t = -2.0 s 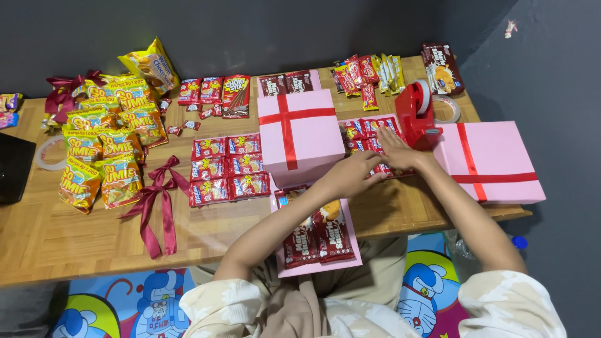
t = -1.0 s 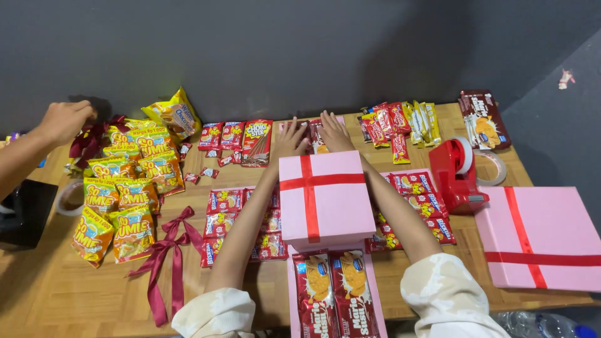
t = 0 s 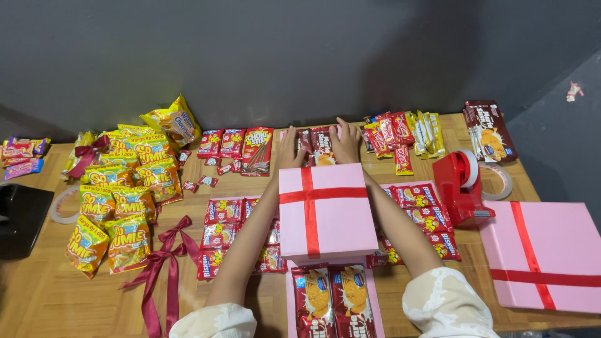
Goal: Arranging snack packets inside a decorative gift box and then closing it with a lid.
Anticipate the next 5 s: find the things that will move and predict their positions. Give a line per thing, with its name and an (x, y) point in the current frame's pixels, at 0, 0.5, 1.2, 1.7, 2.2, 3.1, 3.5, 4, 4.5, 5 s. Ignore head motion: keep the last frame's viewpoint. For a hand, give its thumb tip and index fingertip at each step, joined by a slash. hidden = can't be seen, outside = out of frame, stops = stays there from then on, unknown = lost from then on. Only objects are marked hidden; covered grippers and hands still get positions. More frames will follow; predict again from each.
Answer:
pink fold-out gift box lined with snacks: (326, 218) (323, 219) (322, 233) (324, 219) (327, 207) (325, 220) (321, 229) (322, 239) (321, 237) (323, 221)
left hand: (306, 147)/(297, 128) (290, 146)/(284, 124) (298, 146)/(297, 119) (327, 146)/(328, 122) (327, 140)/(312, 114) (313, 151)/(316, 128) (307, 156)/(311, 147) (304, 158)/(313, 139) (190, 241)/(192, 238) (213, 241)/(194, 250)
right hand: (330, 127)/(336, 118) (344, 121)/(342, 112) (357, 119)/(337, 120) (359, 127)/(347, 119) (342, 121)/(346, 115) (322, 143)/(318, 124) (318, 151)/(317, 140) (318, 156)/(317, 140) (318, 155)/(319, 147) (320, 155)/(320, 147)

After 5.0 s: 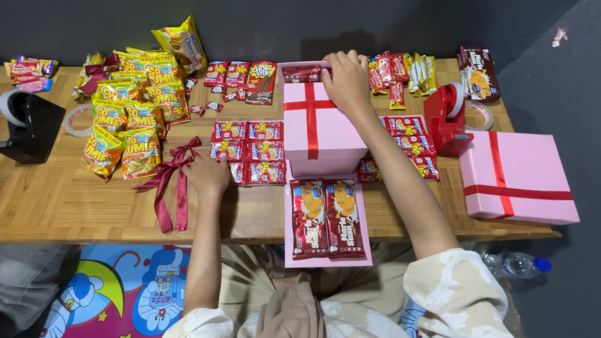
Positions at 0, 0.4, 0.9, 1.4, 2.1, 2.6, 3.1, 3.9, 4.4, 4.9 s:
pink fold-out gift box lined with snacks: (322, 137) (323, 138) (323, 138) (320, 138) (322, 136) (323, 138) (322, 136) (315, 138) (310, 134) (311, 134)
pink lid with red ribbon cross: (517, 176) (517, 176) (517, 176) (517, 176) (517, 176) (517, 176) (517, 176) (517, 176) (523, 174) (538, 175)
left hand: (222, 156)/(205, 164) (213, 147)/(210, 163) (209, 117)/(202, 141) (264, 83)/(255, 114) (282, 76)/(267, 79) (297, 82)/(294, 64) (306, 90)/(302, 61) (304, 99)/(297, 61) (300, 96)/(292, 59) (300, 96)/(291, 60)
right hand: (324, 68)/(326, 61) (326, 69)/(327, 61) (325, 68)/(326, 60) (322, 71)/(324, 66) (325, 70)/(324, 63) (331, 75)/(323, 63) (334, 72)/(321, 60) (353, 84)/(342, 67) (509, 126)/(506, 115) (494, 130)/(493, 123)

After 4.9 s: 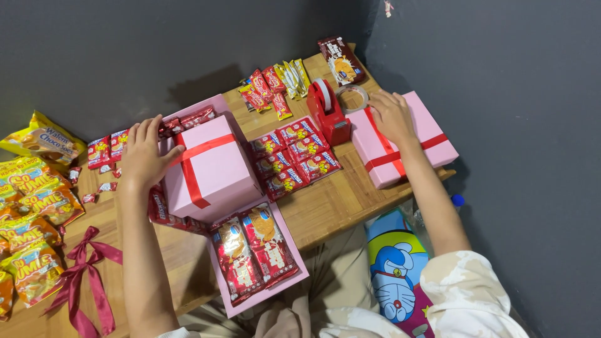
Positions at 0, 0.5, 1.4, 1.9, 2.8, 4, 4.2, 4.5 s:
pink fold-out gift box lined with snacks: (211, 177) (212, 175) (213, 176) (219, 177) (203, 200) (214, 176) stops
pink lid with red ribbon cross: (402, 139) (404, 138) (416, 137) (273, 157) (218, 167) (151, 109) (126, 127) (103, 133)
left hand: (182, 146)/(159, 116) (183, 146)/(161, 116) (184, 145)/(161, 116) (181, 136)/(168, 119) (181, 132)/(170, 122) (113, 127)/(122, 123) (106, 146)/(124, 137) (98, 152)/(110, 138)
right hand: (371, 108)/(368, 102) (358, 113)/(361, 109) (374, 82)/(392, 93) (227, 95)/(248, 107) (272, 198)/(251, 159) (221, 127)/(206, 94) (207, 131)/(182, 105) (191, 127)/(167, 105)

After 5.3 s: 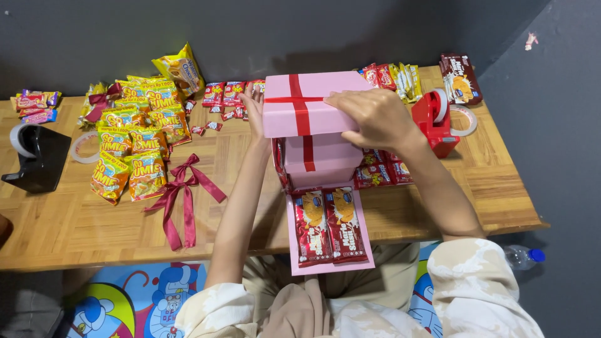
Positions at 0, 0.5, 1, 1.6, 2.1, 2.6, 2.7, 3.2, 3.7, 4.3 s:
pink lid with red ribbon cross: (319, 103) (322, 107) (323, 109) (323, 111) (325, 110) (330, 108) (331, 109) (334, 105) (335, 84) (331, 92)
left hand: (237, 95)/(249, 81) (255, 87)/(261, 75) (262, 99)/(264, 80) (291, 169)/(274, 93) (285, 166)/(275, 105) (288, 166)/(276, 103) (290, 165)/(278, 103) (298, 159)/(283, 97) (295, 132)/(273, 83) (296, 132)/(275, 82)
right hand: (339, 127)/(330, 102) (346, 139)/(333, 112) (347, 140)/(334, 113) (347, 145)/(333, 118) (368, 155)/(374, 125) (422, 177)/(430, 171) (424, 175)/(431, 174) (436, 157)/(440, 160) (420, 143)/(417, 125) (376, 151)/(371, 138)

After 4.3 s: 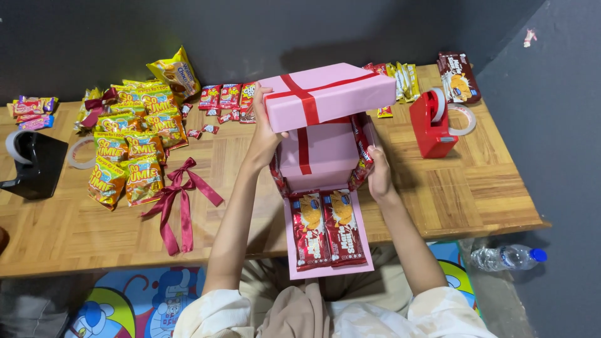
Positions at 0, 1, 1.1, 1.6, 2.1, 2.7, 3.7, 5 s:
left hand: (290, 136)/(270, 86) (273, 148)/(267, 97) (273, 148)/(267, 96) (273, 150)/(267, 97) (303, 176)/(267, 133) (303, 160)/(271, 134) (298, 174)/(264, 143) (342, 153)/(335, 130)
right hand: (374, 154)/(369, 141) (372, 148)/(374, 127) (373, 149)/(377, 130) (354, 127)/(349, 98) (341, 125)/(382, 72) (346, 118)/(376, 85) (341, 142)/(364, 110) (338, 120)/(358, 90)

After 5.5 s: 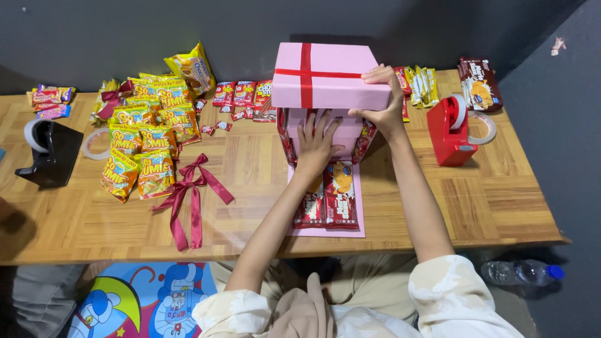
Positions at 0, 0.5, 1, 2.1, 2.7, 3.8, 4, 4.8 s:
pink lid with red ribbon cross: (330, 75) (330, 75) (329, 75) (328, 77) (322, 81) (322, 87) stops
left hand: (342, 146)/(340, 118) (309, 234)/(310, 192) (305, 237)/(312, 212) (310, 126)/(261, 85) (305, 129)/(261, 84) (307, 130)/(279, 99) (306, 130)/(279, 99) (308, 131)/(278, 85)
right hand: (343, 109)/(366, 83) (344, 115)/(368, 83) (344, 114)/(367, 83) (342, 113)/(365, 86) (345, 121)/(352, 92) (376, 137)/(355, 99) (359, 134)/(364, 80) (375, 131)/(374, 87)

